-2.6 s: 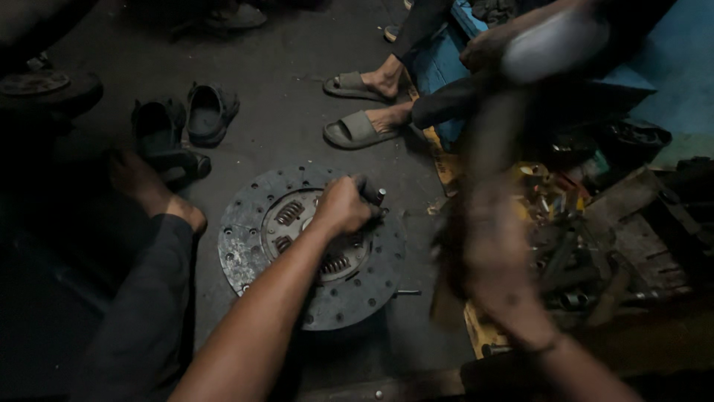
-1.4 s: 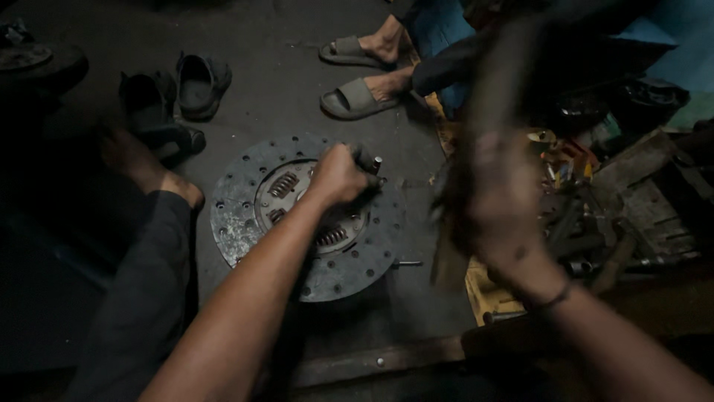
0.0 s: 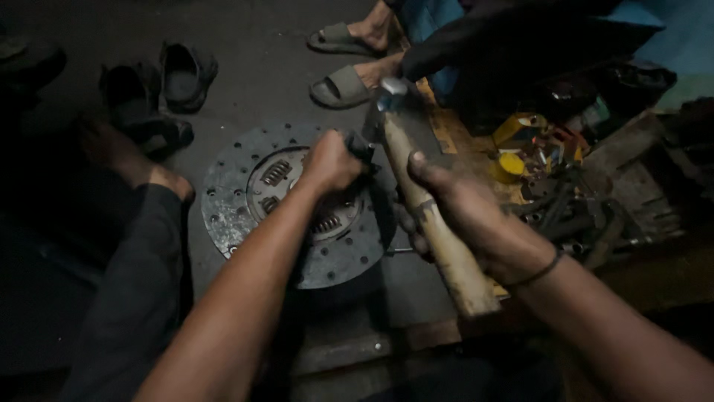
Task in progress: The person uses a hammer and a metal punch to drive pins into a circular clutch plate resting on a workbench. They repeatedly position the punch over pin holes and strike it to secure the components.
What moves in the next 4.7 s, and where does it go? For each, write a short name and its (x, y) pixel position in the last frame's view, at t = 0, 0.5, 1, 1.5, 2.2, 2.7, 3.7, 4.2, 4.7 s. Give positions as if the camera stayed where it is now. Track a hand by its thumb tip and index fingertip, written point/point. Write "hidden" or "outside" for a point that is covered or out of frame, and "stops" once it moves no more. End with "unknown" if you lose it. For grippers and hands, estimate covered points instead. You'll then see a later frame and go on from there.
round clutch plate with springs: (299, 204) (299, 204) (302, 202) (308, 196) (227, 258) (227, 258) (257, 241) (258, 236) (246, 245)
wooden-handled hammer: (430, 207) (424, 198) (400, 231) (394, 226) (344, 287) (349, 282) (407, 193) (440, 142) (430, 192)
short metal punch: (368, 154) (367, 156) (370, 157) (367, 159) (297, 204) (301, 204) (321, 189) (318, 186) (307, 195)
left hand: (365, 166)/(354, 157) (372, 169)/(359, 157) (360, 158)/(354, 132) (227, 170)/(217, 189) (134, 243)/(124, 261) (132, 239)/(136, 251) (157, 222)/(158, 228) (162, 223)/(161, 235) (151, 231)/(155, 232)
right hand: (415, 164)/(405, 201) (416, 152)/(402, 190) (381, 214)/(383, 220) (377, 212)/(378, 223) (329, 280)/(325, 275) (338, 290)/(331, 276) (488, 148)/(457, 114) (453, 156)/(422, 167) (432, 162)/(419, 205)

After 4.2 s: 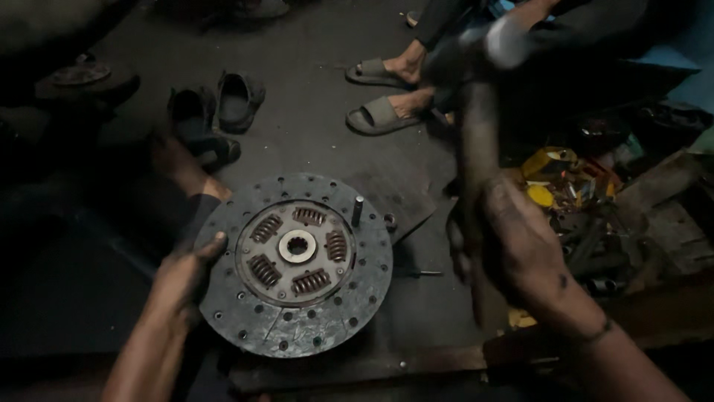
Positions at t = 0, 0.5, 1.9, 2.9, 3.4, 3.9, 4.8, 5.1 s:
wooden-handled hammer: (482, 179) (470, 224) (431, 258) (473, 230) (440, 272) (436, 270) (470, 317) (432, 299)
left hand: (221, 235)/(215, 247) (212, 242)/(211, 243) (220, 235)/(228, 244) (212, 241)/(224, 248) (216, 238)/(229, 240) (214, 238)/(221, 237) (226, 234)/(233, 236) (221, 237)/(228, 236)
right hand: (494, 192)/(463, 200) (473, 196)/(458, 236) (435, 222)/(432, 232) (475, 209)/(455, 240) (442, 248)/(435, 273) (446, 229)/(445, 235) (459, 311)/(475, 316) (429, 293)/(449, 282)

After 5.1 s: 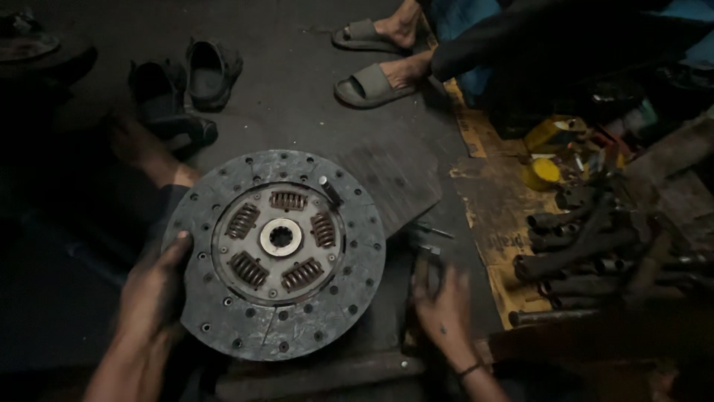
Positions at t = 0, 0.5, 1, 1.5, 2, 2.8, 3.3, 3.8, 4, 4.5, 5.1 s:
round clutch plate with springs: (280, 245) (279, 250) (269, 249) (330, 197) (327, 197) (332, 196) (329, 199) (333, 198) stops
wooden-handled hammer: (419, 285) (394, 295) stops
short metal punch: (329, 191) (454, 188) (416, 269) (447, 224) (449, 209) (452, 187) (437, 191) (443, 194) (444, 195) (440, 192) (438, 193)
small metal nut: (406, 335) (406, 335) (406, 335) (406, 335) (412, 323) (438, 186) hidden hidden hidden hidden hidden
left hand: (182, 234)/(195, 230) (181, 240)/(195, 242) (164, 230)/(165, 247) (240, 180)/(243, 184) (252, 185)/(253, 192) (253, 185)/(260, 184) (251, 186)/(259, 188) (250, 186)/(254, 186) (250, 187)/(256, 183) (259, 180)/(223, 163) (396, 167)/(409, 146)
right hand: (416, 278)/(438, 266) (433, 185)/(432, 184) (406, 262)/(396, 266) (443, 222)/(438, 219) (400, 335)/(417, 322) (438, 200)/(449, 175) (422, 196)/(436, 161) (426, 190)/(430, 176) (429, 188)/(429, 176) (429, 185)/(427, 175) (427, 188)/(430, 182)

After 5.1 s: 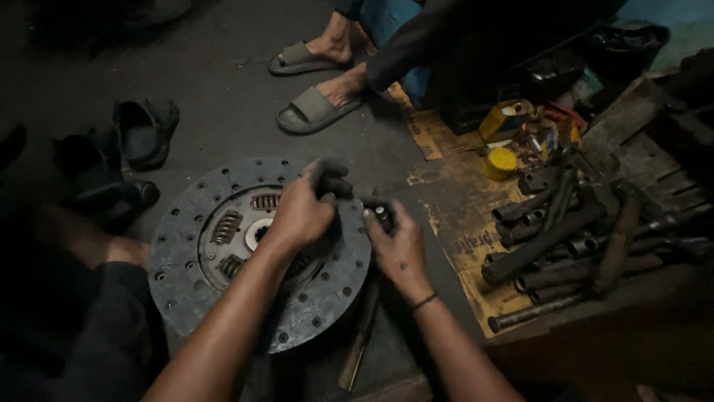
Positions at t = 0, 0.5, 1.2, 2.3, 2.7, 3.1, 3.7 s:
wooden-handled hammer: (364, 326) (364, 326) (364, 326) (438, 265) (421, 273) (437, 263) (423, 246)
short metal punch: (379, 214) (384, 172) (365, 177) (355, 180) (356, 181) (347, 169) (350, 175)
left hand: (330, 196)/(340, 170) (341, 195)/(345, 173) (357, 200)/(356, 176) (358, 197)/(352, 177) (355, 192)/(350, 172) (352, 186)/(343, 173) (352, 194)/(347, 176)
right hand: (366, 212)/(370, 204) (376, 178)/(378, 170) (355, 188)/(358, 174) (419, 246)/(465, 204) (392, 217)/(409, 141) (394, 213)/(416, 146) (398, 217)/(407, 152)

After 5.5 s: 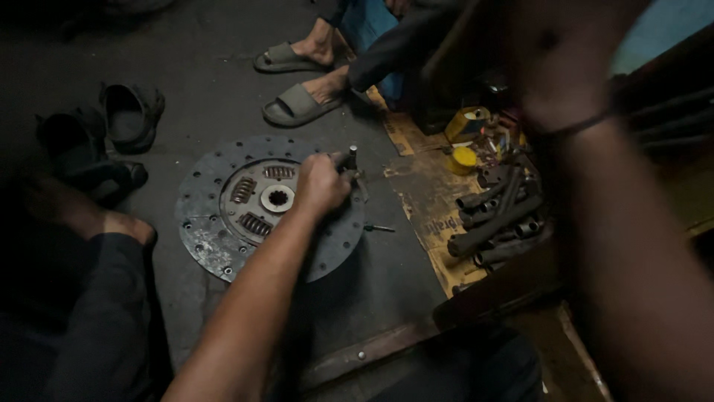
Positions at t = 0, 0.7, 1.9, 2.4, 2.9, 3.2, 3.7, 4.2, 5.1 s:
wooden-handled hammer: hidden (413, 304) (423, 280) (409, 194) (424, 163) (433, 142) (415, 191) (406, 203) (395, 217)
short metal punch: (351, 157) (343, 160) (333, 155) (348, 159) (354, 157) (355, 157) (356, 157) (356, 158) (349, 161)
left hand: (348, 176)/(343, 160) (350, 178)/(335, 158) (341, 174)/(324, 149) (352, 175)/(346, 153) (357, 176)/(348, 153) (358, 173)/(347, 156) (359, 175)/(352, 156) (358, 177)/(349, 156) (350, 179)/(340, 152)

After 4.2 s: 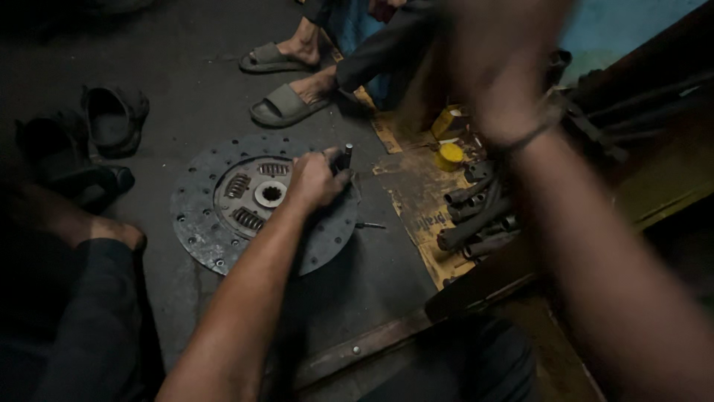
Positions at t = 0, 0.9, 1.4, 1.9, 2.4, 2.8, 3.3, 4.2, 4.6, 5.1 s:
round clutch plate with springs: (268, 201) (268, 201) (255, 204) (238, 208) (240, 207) (237, 206) (240, 208) (233, 211) (241, 210) (246, 206)
wooden-handled hammer: (397, 199) (386, 214) (387, 245) (385, 254) (388, 243) (376, 293) (364, 241) (404, 249) (422, 184) (437, 156)
short metal punch: (346, 156) (340, 159) (330, 155) (309, 155) (315, 162) (308, 158) (311, 158) (310, 163) (322, 163) (326, 160)
left hand: (348, 175)/(339, 154) (341, 177)/(330, 150) (333, 173)/(322, 148) (316, 174)/(300, 150) (320, 180)/(308, 161) (318, 174)/(304, 157) (320, 173)/(308, 160) (315, 183)/(305, 163) (325, 183)/(313, 161) (330, 178)/(319, 158)

